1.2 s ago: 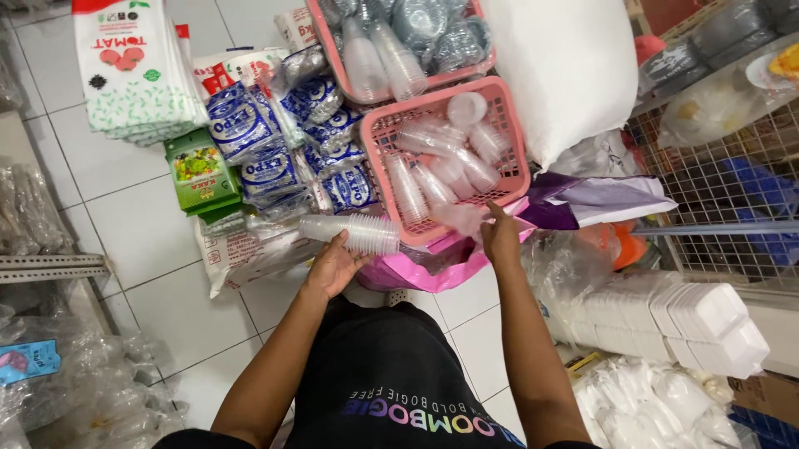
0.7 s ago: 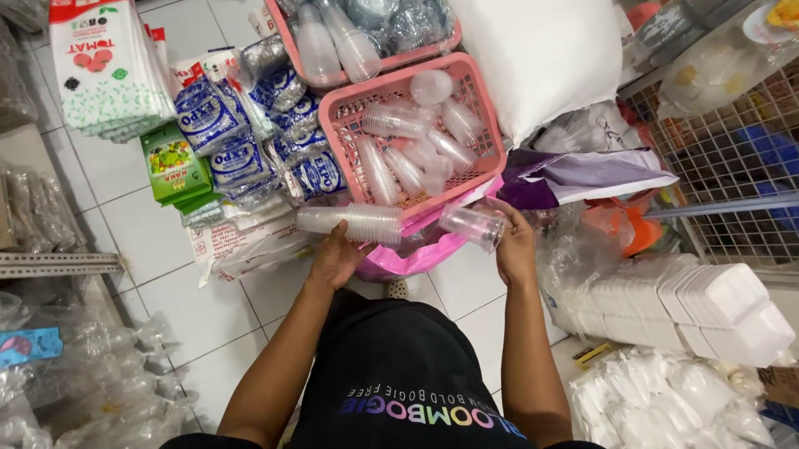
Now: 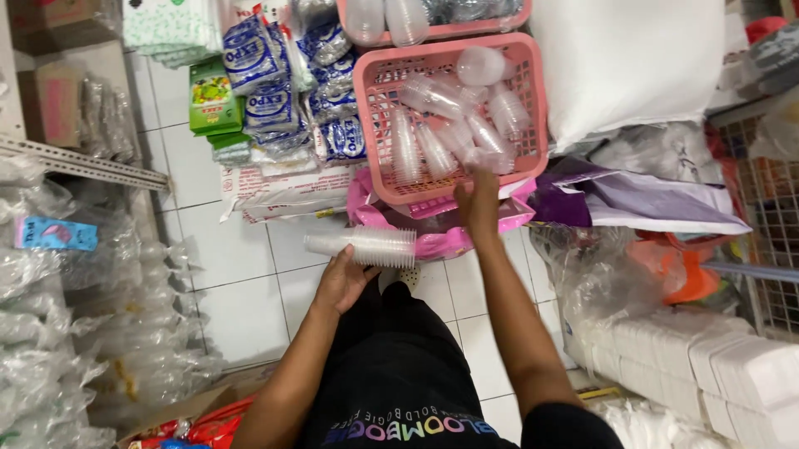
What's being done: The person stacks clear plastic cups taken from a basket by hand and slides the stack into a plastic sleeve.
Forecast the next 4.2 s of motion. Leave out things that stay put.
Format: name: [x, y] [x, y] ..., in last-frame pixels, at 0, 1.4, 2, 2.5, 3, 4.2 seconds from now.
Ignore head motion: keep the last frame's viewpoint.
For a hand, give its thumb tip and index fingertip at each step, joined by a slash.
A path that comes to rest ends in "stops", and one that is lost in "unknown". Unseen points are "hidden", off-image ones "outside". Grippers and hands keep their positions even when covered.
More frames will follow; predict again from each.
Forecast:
long stack of clear plastic cups: [362, 246] [400, 205] [281, 110] [295, 101] [317, 89] [259, 88]
few nested clear plastic cups: hidden outside outside [363, 22] [395, 114] hidden
few nested clear plastic cups: hidden hidden hidden hidden [367, 6] [376, 21]
left hand: [350, 246]/[364, 233] [387, 198]/[407, 203] [258, 99]/[291, 103] [271, 88]/[306, 98] [295, 75]/[327, 85] [226, 78]/[264, 80]
right hand: [458, 181]/[468, 165] [456, 239]/[457, 211] [364, 51]/[367, 18] [388, 46]/[392, 25] [421, 139]/[430, 117] [392, 29]/[392, 9]

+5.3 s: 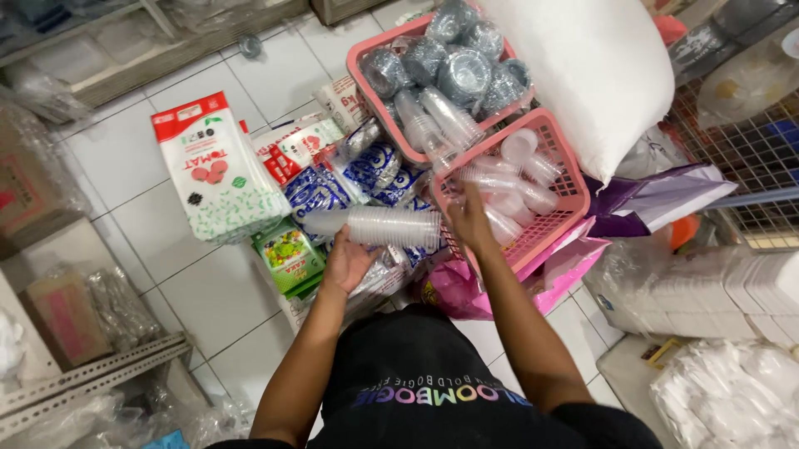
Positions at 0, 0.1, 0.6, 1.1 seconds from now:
long stack of clear plastic cups: [375, 226] [362, 226] [336, 263] [411, 293]
few nested clear plastic cups: [427, 137] [437, 146] [469, 182] hidden
left hand: [343, 227]/[364, 215] [331, 232]/[350, 218] [304, 275]/[322, 256] [381, 293]/[400, 276]
right hand: [452, 204]/[452, 179] [454, 182]/[455, 150] [488, 190]/[483, 171] [467, 305]/[470, 275]

